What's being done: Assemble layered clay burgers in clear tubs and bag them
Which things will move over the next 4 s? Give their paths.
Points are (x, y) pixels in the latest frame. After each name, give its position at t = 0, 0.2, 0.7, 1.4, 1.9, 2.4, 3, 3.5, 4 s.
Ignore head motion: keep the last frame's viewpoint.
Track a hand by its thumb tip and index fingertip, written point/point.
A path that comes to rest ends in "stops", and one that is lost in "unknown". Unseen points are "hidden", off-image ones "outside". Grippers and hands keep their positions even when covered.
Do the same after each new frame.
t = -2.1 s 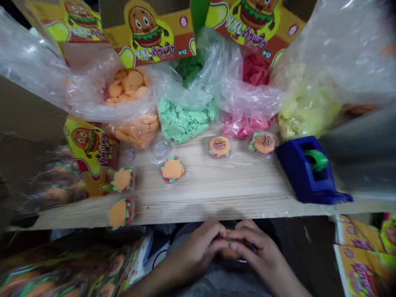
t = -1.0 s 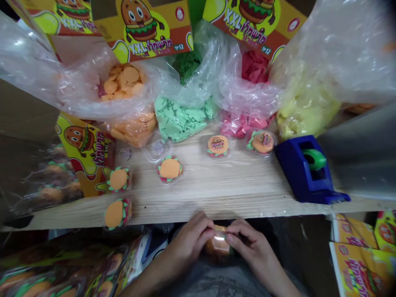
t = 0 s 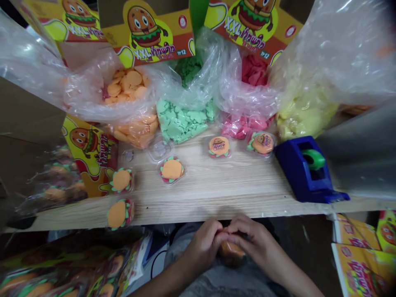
clay burger in clear tub: (231, 247) (233, 244) (236, 220) (225, 209) (246, 212) (226, 202) (209, 197) (214, 200) (212, 201)
left hand: (225, 233)/(222, 241) (225, 224)/(224, 230) (233, 230)/(225, 197) (219, 203)/(217, 182) (226, 206)/(227, 175) (200, 199)/(213, 171) (191, 202)/(197, 173) (191, 185)/(208, 178) (190, 191)/(206, 179)
right hand: (228, 238)/(226, 244) (233, 228)/(231, 234) unknown

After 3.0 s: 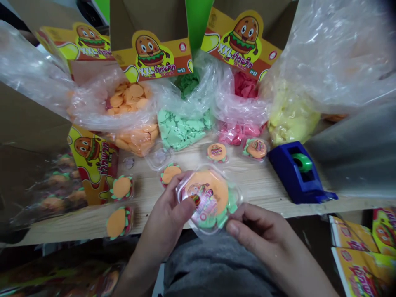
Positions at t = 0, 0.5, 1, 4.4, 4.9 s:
clay burger in clear tub: (209, 199) (213, 202) (212, 202) (55, 154) (62, 150)
left hand: (194, 200)/(197, 176) (192, 187)/(207, 181) (191, 192)/(205, 182) (50, 148)/(40, 134) (153, 151)/(154, 146)
right hand: (225, 226)/(226, 235) (240, 218)/(231, 222) (237, 231)/(250, 231) (200, 188)/(200, 196) (178, 180)/(182, 173)

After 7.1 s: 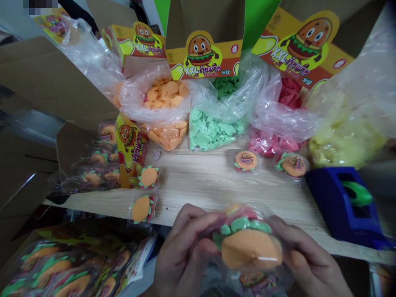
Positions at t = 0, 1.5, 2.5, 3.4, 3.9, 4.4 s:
clay burger in clear tub: (247, 243) (252, 259) (249, 232) (241, 236) (265, 230) (268, 231)
left hand: (212, 245)/(225, 219) (224, 222)/(236, 224) (239, 223)/(233, 218) (237, 209)/(241, 211) (238, 228)/(241, 205) (244, 247)/(245, 237)
right hand: (286, 256)/(271, 227) (251, 229)/(245, 237) (273, 248)/(264, 221) (260, 244)/(253, 216) (296, 223)/(260, 212) (326, 230)/(281, 231)

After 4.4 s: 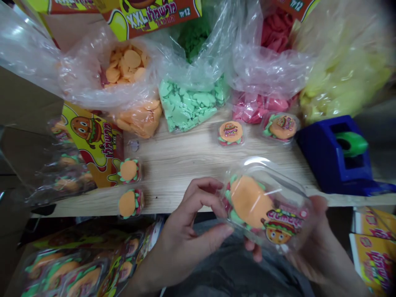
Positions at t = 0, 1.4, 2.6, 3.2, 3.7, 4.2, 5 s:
clay burger in clear tub: (252, 205) (240, 198) (248, 202) (229, 238) (236, 242) (233, 241) (238, 245)
left hand: (225, 228)/(223, 219) (207, 196)/(205, 172) (209, 199)/(207, 179) (220, 231)/(239, 224) (233, 238)/(240, 234) (218, 237)/(227, 242) (226, 242)/(236, 247)
right hand: (314, 195)/(263, 205) (254, 224)/(260, 182) (275, 219)/(273, 202) (238, 259)/(234, 256) (248, 245)/(238, 232) (247, 241)/(241, 241) (248, 251)/(239, 246)

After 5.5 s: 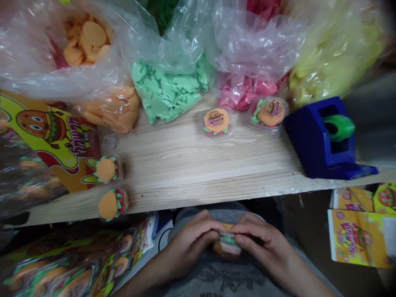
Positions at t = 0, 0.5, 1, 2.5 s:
clay burger in clear tub: (227, 242) (218, 225) (217, 232) (217, 226)
left hand: (218, 232)/(227, 239) (226, 204)/(227, 213) (212, 218)/(215, 224) (203, 218)/(204, 221)
right hand: (234, 237)/(229, 244) (237, 220)/(234, 223) (233, 229)/(227, 223) (233, 228)/(231, 227)

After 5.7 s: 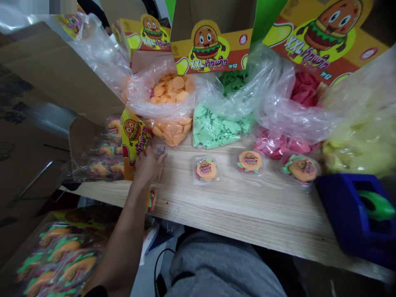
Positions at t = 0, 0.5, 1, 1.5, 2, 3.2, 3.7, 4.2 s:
clay burger in clear tub: (150, 199) (150, 199) (172, 209) (224, 245) (246, 233) (237, 223) (241, 240) (236, 259)
left hand: (165, 155)/(150, 147) (181, 150)/(166, 143) unknown

